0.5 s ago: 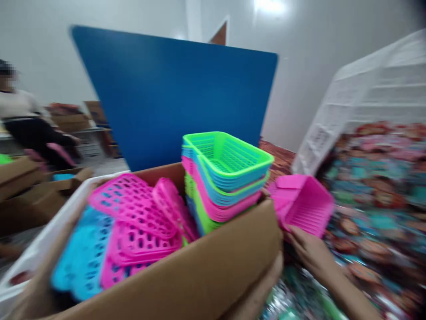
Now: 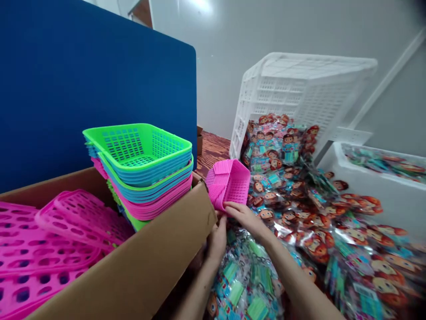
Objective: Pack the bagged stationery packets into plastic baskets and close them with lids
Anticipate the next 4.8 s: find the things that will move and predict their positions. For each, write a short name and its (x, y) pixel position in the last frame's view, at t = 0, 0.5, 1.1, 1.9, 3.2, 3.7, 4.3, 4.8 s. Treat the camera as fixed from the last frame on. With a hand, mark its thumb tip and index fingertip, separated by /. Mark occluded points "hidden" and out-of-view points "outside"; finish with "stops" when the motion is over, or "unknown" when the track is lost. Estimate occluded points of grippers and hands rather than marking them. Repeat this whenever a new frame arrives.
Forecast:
stack of nested pink baskets: (228, 185) (225, 192) (226, 197) (227, 194) (228, 197) stops
right hand: (226, 211)/(219, 205) (233, 221)/(233, 230) (237, 236)/(235, 239) (236, 217)/(238, 226) unknown

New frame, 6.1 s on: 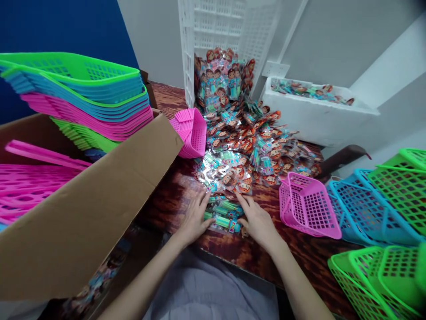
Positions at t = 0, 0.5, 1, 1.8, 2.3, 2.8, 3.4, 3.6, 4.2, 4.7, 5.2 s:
thick stack of stationery packets: (224, 215) (226, 221) (226, 232) (224, 235) (207, 229) (209, 233) (214, 242) (215, 239) (220, 243) stops
left hand: (212, 216)/(209, 189) (222, 230)/(227, 219) (216, 229)/(223, 226) (215, 239)/(218, 240) (208, 243)/(215, 236) (207, 245)/(207, 249) (208, 238)/(209, 241) (204, 236)/(208, 237) (210, 243)/(216, 242) (209, 244)/(211, 231) (208, 244)/(211, 218)
right hand: (243, 217)/(236, 193) (241, 226)/(237, 213) (237, 222)/(234, 219) (238, 242)/(228, 240) (214, 222)/(209, 215) (216, 231)/(211, 229) (241, 225)/(238, 219) (238, 233)/(232, 220) (231, 245)/(231, 245) (235, 255)/(225, 247) (234, 256)/(223, 248)

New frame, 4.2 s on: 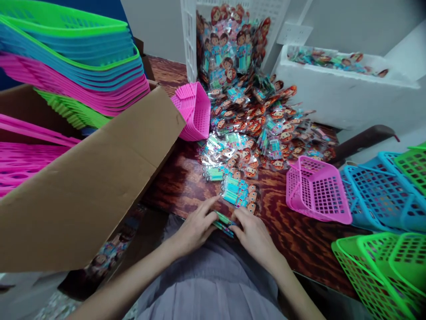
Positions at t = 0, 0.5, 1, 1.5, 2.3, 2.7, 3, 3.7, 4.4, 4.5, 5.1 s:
thick stack of stationery packets: (224, 224) (223, 225) (222, 226) (223, 225) (222, 225) (221, 223) (221, 225) (228, 229) (228, 228) (228, 229) (224, 239)
small bunch of stationery packets: (239, 193) (239, 193) (239, 193) (239, 193) (239, 193) (239, 193) (239, 193) (236, 190) (237, 193) (235, 201) (228, 221)
left hand: (213, 223)/(219, 222) (212, 225)/(214, 213) (211, 225)/(214, 201) (211, 225)/(215, 201) (210, 226)/(214, 202) (215, 226)/(215, 202) (214, 227)/(215, 204) (222, 222)/(222, 226) (222, 222)/(223, 225) (223, 223)/(224, 225) (219, 233)/(221, 231)
right hand: (235, 226)/(234, 226) (238, 235)/(228, 227) (237, 236)/(226, 228) (237, 234)/(226, 227) (235, 235)/(225, 227) (229, 231)/(222, 221) (224, 236)/(221, 220) (243, 200)/(241, 193) (241, 202)/(244, 187) (242, 208)/(240, 203) (241, 232)/(231, 228)

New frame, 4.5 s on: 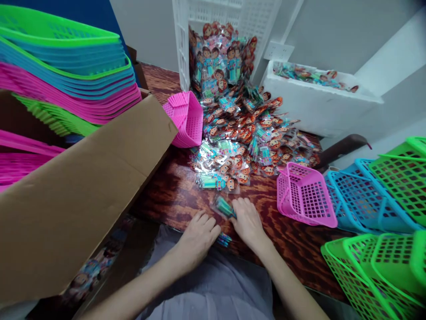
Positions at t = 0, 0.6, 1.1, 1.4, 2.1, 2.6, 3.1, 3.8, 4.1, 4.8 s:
thick stack of stationery packets: (221, 238) (217, 249) (220, 242) (221, 233) (219, 239) (211, 227) (208, 228) (216, 228) (219, 231) (209, 199)
small bunch of stationery packets: (228, 209) (221, 229) hidden hidden hidden hidden hidden hidden hidden hidden
few green stationery packets: (217, 182) (217, 182) (217, 182) (217, 179) (207, 183) (204, 188) (203, 208) hidden hidden hidden
green stationery packet: hidden hidden hidden hidden hidden hidden (211, 195) (225, 194) (222, 218) hidden
left hand: (216, 232)/(217, 234) (212, 243)/(214, 241) (209, 234)/(226, 218) (212, 231)/(220, 226) (209, 235)/(217, 228) (201, 224)/(209, 217) (201, 225)/(208, 220) (203, 228)/(215, 218) (206, 230)/(219, 220) (211, 210)/(210, 195)
right hand: (235, 215)/(233, 210) (234, 240)/(224, 237) (230, 233)/(222, 231) (222, 190)/(219, 183) (213, 190)/(212, 189) (210, 192)/(210, 190) (214, 218)/(207, 206) (230, 200)/(224, 200) (219, 213)/(218, 218) (242, 179)/(233, 182)

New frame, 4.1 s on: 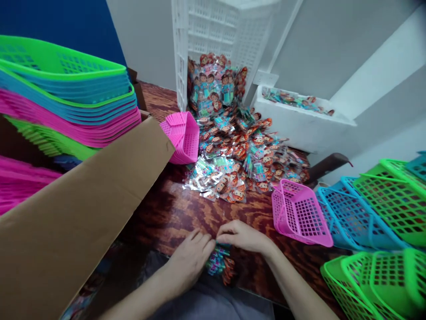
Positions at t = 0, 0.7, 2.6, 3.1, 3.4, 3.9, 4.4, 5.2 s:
thick stack of stationery packets: (217, 259) (206, 222) (219, 239) (208, 254) (217, 249) (217, 252) stops
green stationery packet: hidden hidden hidden hidden hidden (235, 178) (246, 173) (234, 184)
left hand: (202, 257)/(216, 245) (209, 235)/(207, 217) (207, 240)/(217, 225) (198, 263)/(209, 247) (207, 256)/(219, 241) (206, 258)/(218, 244) stops
right hand: (216, 238)/(216, 243) (239, 199)/(229, 202) (244, 166)/(238, 158) (256, 226)/(238, 201) (241, 181)/(239, 173) (233, 182)/(233, 175) (250, 174)/(249, 174) (239, 188)/(232, 181)

